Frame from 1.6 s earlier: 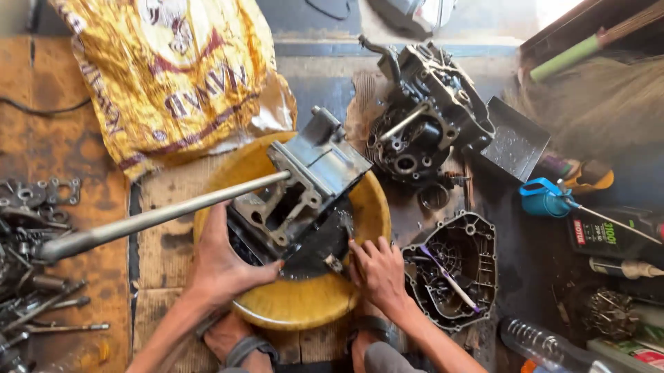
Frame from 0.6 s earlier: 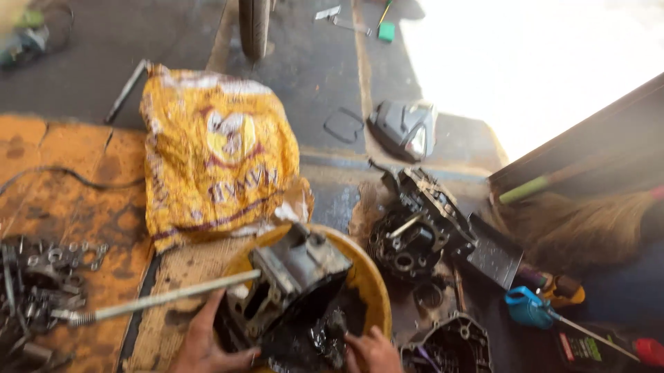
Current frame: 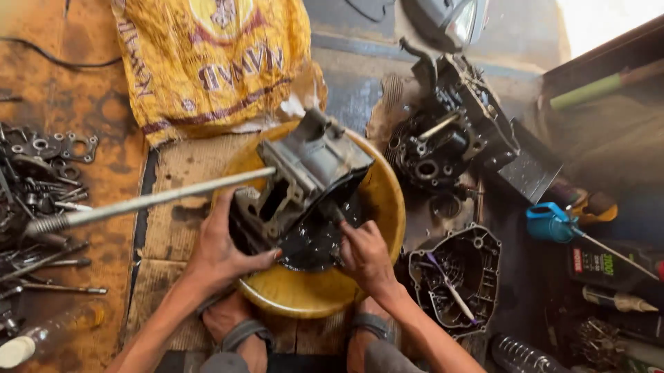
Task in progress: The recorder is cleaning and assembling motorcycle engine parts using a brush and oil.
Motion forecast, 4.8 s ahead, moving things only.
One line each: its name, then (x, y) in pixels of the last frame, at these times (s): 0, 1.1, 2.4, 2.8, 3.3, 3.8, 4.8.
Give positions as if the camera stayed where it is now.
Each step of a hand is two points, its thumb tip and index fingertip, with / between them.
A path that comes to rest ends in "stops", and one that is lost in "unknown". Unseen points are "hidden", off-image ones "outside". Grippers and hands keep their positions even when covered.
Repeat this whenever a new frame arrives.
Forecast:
grey crankcase half with long stud: (299, 192) (289, 180) (286, 175) (283, 176) (281, 177) (282, 180) (278, 174)
wooden-handled paintbrush: (340, 220) (352, 258) (358, 234) (319, 257) (317, 251) (323, 237) (326, 225)
left hand: (277, 258)/(241, 186) (266, 245)/(237, 173) (261, 250)/(224, 180) (256, 249)/(224, 182) (255, 250)/(224, 182) (256, 252)/(222, 181) (257, 254)/(211, 187)
right hand: (344, 244)/(340, 228) (354, 263)/(351, 251) (364, 251)/(354, 233) (325, 261)/(314, 246) (331, 263)/(318, 252) (330, 242)/(323, 227) (323, 239)/(315, 229)

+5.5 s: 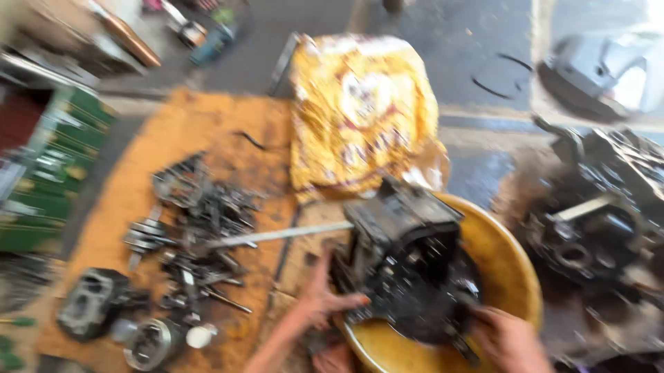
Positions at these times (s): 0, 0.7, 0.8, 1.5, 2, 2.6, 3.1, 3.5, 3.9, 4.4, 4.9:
grey crankcase half with long stud: (399, 254) (392, 242) (392, 240) (393, 240) (388, 244) (390, 244) (393, 242) (393, 243) (393, 240) (393, 256) (391, 258)
wooden-handled paintbrush: (477, 316) (422, 311) (415, 313) (431, 318) (468, 320) (450, 306) (424, 312) (458, 264) (448, 259) (496, 305) (483, 294)
left hand: (360, 303)/(330, 242) (360, 308)/(337, 239) (360, 307)/(337, 240) (361, 300)/(337, 237) (360, 300)/(338, 240) (366, 294)/(342, 242) (366, 297)/(344, 243) (368, 298)/(347, 244) (369, 296)/(347, 244) (368, 294)/(353, 254) (369, 293)/(349, 255)
right hand: (474, 325)/(471, 310) (427, 325)/(414, 309) (428, 328)/(414, 312) (440, 337)/(428, 324) (475, 331)/(465, 315) (456, 319)/(447, 304) (436, 326)/(424, 313) (457, 287)/(450, 274) (456, 276)/(445, 268) (497, 316)/(496, 303) (492, 302)/(484, 286)

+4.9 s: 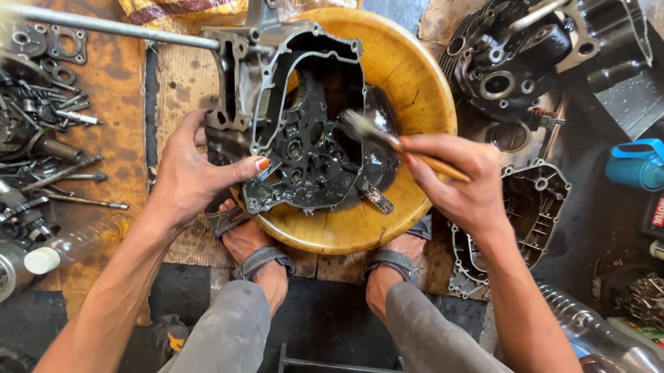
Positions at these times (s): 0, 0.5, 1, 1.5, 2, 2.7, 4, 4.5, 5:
wooden-handled paintbrush: (403, 148) (355, 127) (419, 139) (385, 164) stops
small flat metal scraper: (375, 197) (375, 197) (375, 197) (373, 202) (372, 207) (333, 122) (331, 160) (358, 174) (339, 161)
right hand: (411, 156)/(404, 139) (369, 156)/(359, 138) (414, 152)/(415, 135) (373, 202)/(372, 189) (389, 221)/(392, 208) (342, 153)/(340, 141) (346, 172)/(336, 152) (372, 195)/(366, 175) (370, 184)/(357, 164)

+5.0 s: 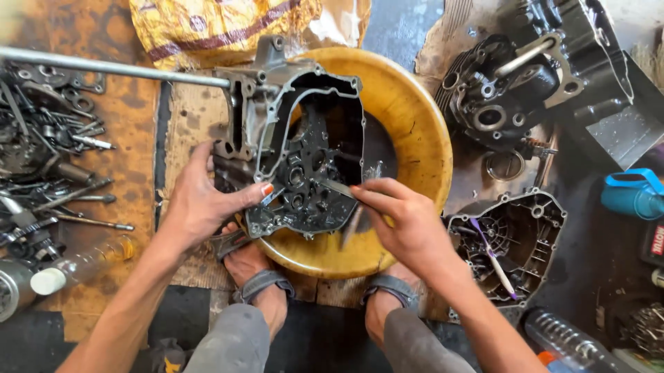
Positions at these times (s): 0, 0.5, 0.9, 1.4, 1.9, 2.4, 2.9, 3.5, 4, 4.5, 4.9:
grey crankcase half with long stud: (293, 145) (295, 144) (291, 142) (287, 142) (292, 146) (289, 144) (293, 146) (288, 161) (292, 148) stops
small flat metal scraper: (337, 188) (307, 200) (311, 173) (386, 159) (321, 162) (336, 146) (332, 154) (332, 141) (333, 131) stops
left hand: (266, 193)/(224, 140) (266, 193)/(229, 142) (266, 193)/(227, 144) (264, 193)/(224, 142) (262, 191)/(221, 138) (264, 193)/(223, 140) (263, 195)/(214, 142) (263, 184)/(215, 135) (268, 176)/(218, 140) (261, 192)/(205, 134) (268, 200)/(215, 142)
right hand: (366, 209)/(354, 190) (332, 214)/(314, 192) (335, 213)/(315, 189) (398, 179)/(393, 175) (338, 186)/(323, 161) (355, 179)/(339, 152) (351, 184)/(337, 156) (395, 186)/(389, 183) (358, 157)/(341, 135) (360, 169)/(338, 142) (356, 167)/(337, 142)

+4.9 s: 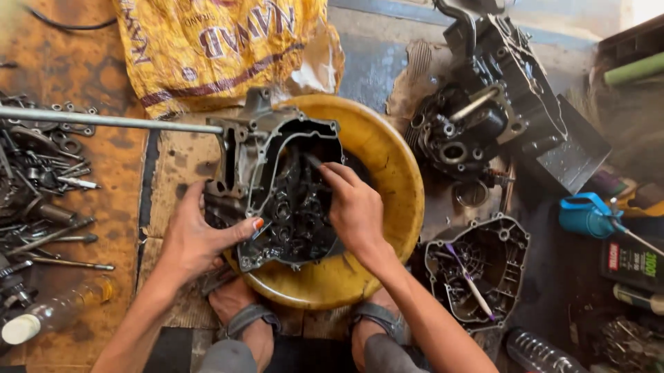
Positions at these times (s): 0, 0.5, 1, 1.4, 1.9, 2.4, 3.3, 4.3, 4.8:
small flat metal scraper: (316, 165) (314, 167) (312, 160) (313, 174) (312, 188) (312, 187) (300, 192) (301, 208) (310, 206)
right hand: (336, 196)/(318, 175) (342, 194)/(318, 171) (342, 192)/(317, 171) (352, 190)/(322, 176) (341, 206)/(318, 191) (340, 209)/(318, 190) (332, 222)/(307, 203) (336, 232)/(309, 212) (346, 230)/(317, 215)

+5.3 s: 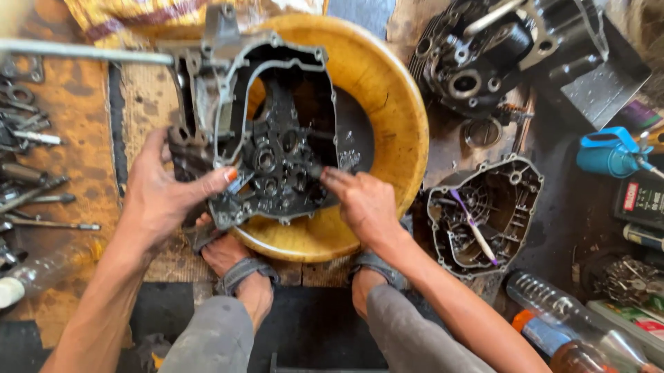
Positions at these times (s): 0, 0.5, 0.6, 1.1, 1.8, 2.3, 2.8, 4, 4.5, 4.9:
small flat metal scraper: (316, 172) (316, 201) (328, 202) (314, 194) (297, 194) (286, 188) (290, 195) (312, 179) (351, 168) (276, 204)
right hand: (349, 185)/(322, 177) (351, 202)/(326, 195) (351, 206)/(326, 203) (338, 203)/(331, 205) (333, 201)/(301, 187) (322, 217)/(292, 201) (320, 219)/(285, 198) (351, 202)/(320, 184) (377, 187)/(346, 169) (304, 217)/(275, 203)

